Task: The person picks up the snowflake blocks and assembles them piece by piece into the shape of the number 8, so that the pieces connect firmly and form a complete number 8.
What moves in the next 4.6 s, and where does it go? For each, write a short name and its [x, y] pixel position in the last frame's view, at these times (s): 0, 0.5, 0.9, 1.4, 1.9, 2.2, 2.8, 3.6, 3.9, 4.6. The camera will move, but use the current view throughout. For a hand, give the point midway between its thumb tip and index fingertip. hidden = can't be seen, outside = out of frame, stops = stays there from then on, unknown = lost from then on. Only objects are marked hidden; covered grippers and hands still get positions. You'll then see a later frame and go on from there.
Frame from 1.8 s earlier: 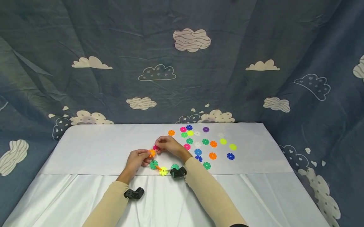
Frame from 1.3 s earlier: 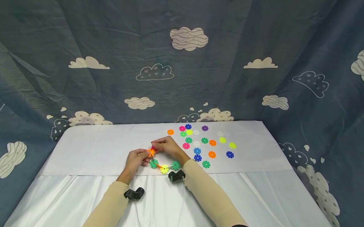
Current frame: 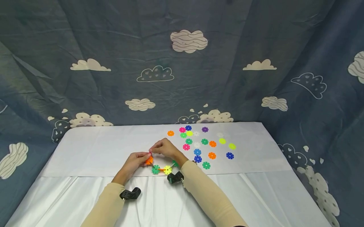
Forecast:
brown snowflake block: hidden [192, 163] [192, 163] [192, 163] [177, 145] [157, 144] [151, 147] [150, 149] stops
right hand: [156, 149] [183, 151] [195, 163] [196, 163] [182, 144] [162, 142] [157, 144] [157, 146] [158, 146] [157, 149]

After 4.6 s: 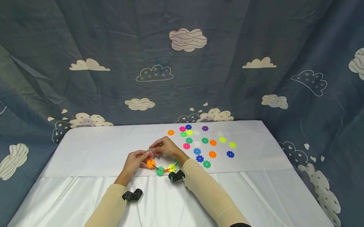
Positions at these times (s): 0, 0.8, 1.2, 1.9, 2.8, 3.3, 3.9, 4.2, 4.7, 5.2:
magenta snowflake block: [151, 156] [149, 159] [149, 159] [150, 159] [150, 161] [149, 161] [148, 163] [147, 163] [147, 164] [153, 162]
brown snowflake block: [151, 151] [149, 153] [149, 154] [150, 153] [150, 155] [150, 155] [149, 157] stops
light blue snowflake block: hidden [197, 152] [197, 151] [157, 147] [152, 152] stops
right hand: [157, 149] [197, 147] [201, 150] [164, 145] [158, 148] [160, 150] [158, 151] [171, 146] [191, 147] [192, 147]

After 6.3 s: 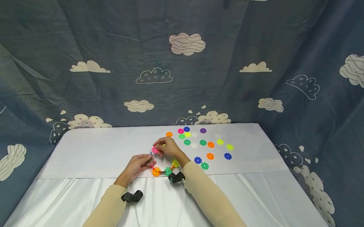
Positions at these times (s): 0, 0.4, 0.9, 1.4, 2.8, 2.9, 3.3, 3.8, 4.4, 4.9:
magenta snowflake block: [152, 168] [154, 168] [152, 168] [153, 169] [157, 173] [157, 173] [157, 172] [156, 173] stops
brown snowflake block: [150, 163] [151, 163] [150, 163] [150, 165] [152, 170] [152, 169] [152, 169] [152, 170] stops
light blue snowflake block: [151, 154] [152, 156] [152, 156] [152, 157] [152, 163] [152, 163] [152, 163] [151, 164] stops
pink snowflake block: [155, 150] [153, 150] [153, 151] [153, 152] [152, 157] [152, 157] [152, 156] [152, 157] stops
yellow snowflake block: hidden hidden hidden hidden [162, 145] [162, 145] [155, 151] stops
right hand: [160, 146] [158, 146] [158, 147] [158, 149] [168, 144] [167, 143] [162, 147] [161, 150] [160, 153] [159, 153]

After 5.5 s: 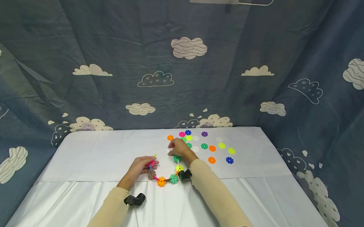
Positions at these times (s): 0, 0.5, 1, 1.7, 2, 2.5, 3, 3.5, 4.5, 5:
magenta snowflake block: [156, 179] [156, 179] [156, 180] [158, 181] [160, 181] [163, 183] stops
brown snowflake block: [151, 175] [151, 175] [151, 176] [153, 177] [155, 178] [156, 182] [156, 182] [156, 182] stops
light blue snowflake block: [151, 169] [150, 169] [151, 170] [151, 171] [152, 173] [153, 177] [153, 177] [153, 178] stops
pink snowflake block: [151, 163] [150, 163] [151, 164] [151, 166] [151, 167] [150, 172] [150, 172] [150, 172] [150, 173] [149, 175]
yellow snowflake block: [155, 157] [154, 157] [154, 158] [154, 159] [152, 161] [151, 165] [152, 165] [152, 166] [152, 167] [150, 168]
white snowflake block: hidden [163, 149] [157, 152] [155, 155] [154, 154] [152, 160] stops
green snowflake block: [189, 146] [189, 146] [189, 146] [189, 146] [189, 146] [189, 146] [188, 145] [170, 149] [157, 157] [157, 157]
right hand: [174, 151] [168, 146] [163, 149] [161, 152] [160, 152] [183, 144] [193, 144] [176, 149] [163, 156] [164, 154]

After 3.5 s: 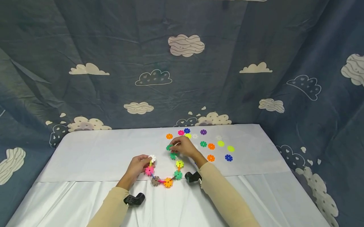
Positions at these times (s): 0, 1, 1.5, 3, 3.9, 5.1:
light blue snowflake block: [152, 177] [152, 178] [152, 179] [152, 180] [152, 181] [153, 184]
pink snowflake block: [150, 171] [149, 172] [149, 174] [149, 175] [148, 176] [149, 180]
yellow snowflake block: [151, 165] [151, 166] [149, 167] [149, 168] [149, 170] [147, 173]
white snowflake block: [152, 158] [153, 160] [152, 161] [152, 162] [151, 164] [148, 167]
green snowflake block: [169, 148] [156, 156] [156, 155] [155, 157] [154, 159] [151, 162]
white snowflake block: [195, 147] [195, 147] [195, 147] [163, 151] [157, 154] [155, 158]
right hand: [175, 147] [162, 155] [163, 153] [170, 149] [164, 152] [206, 142]

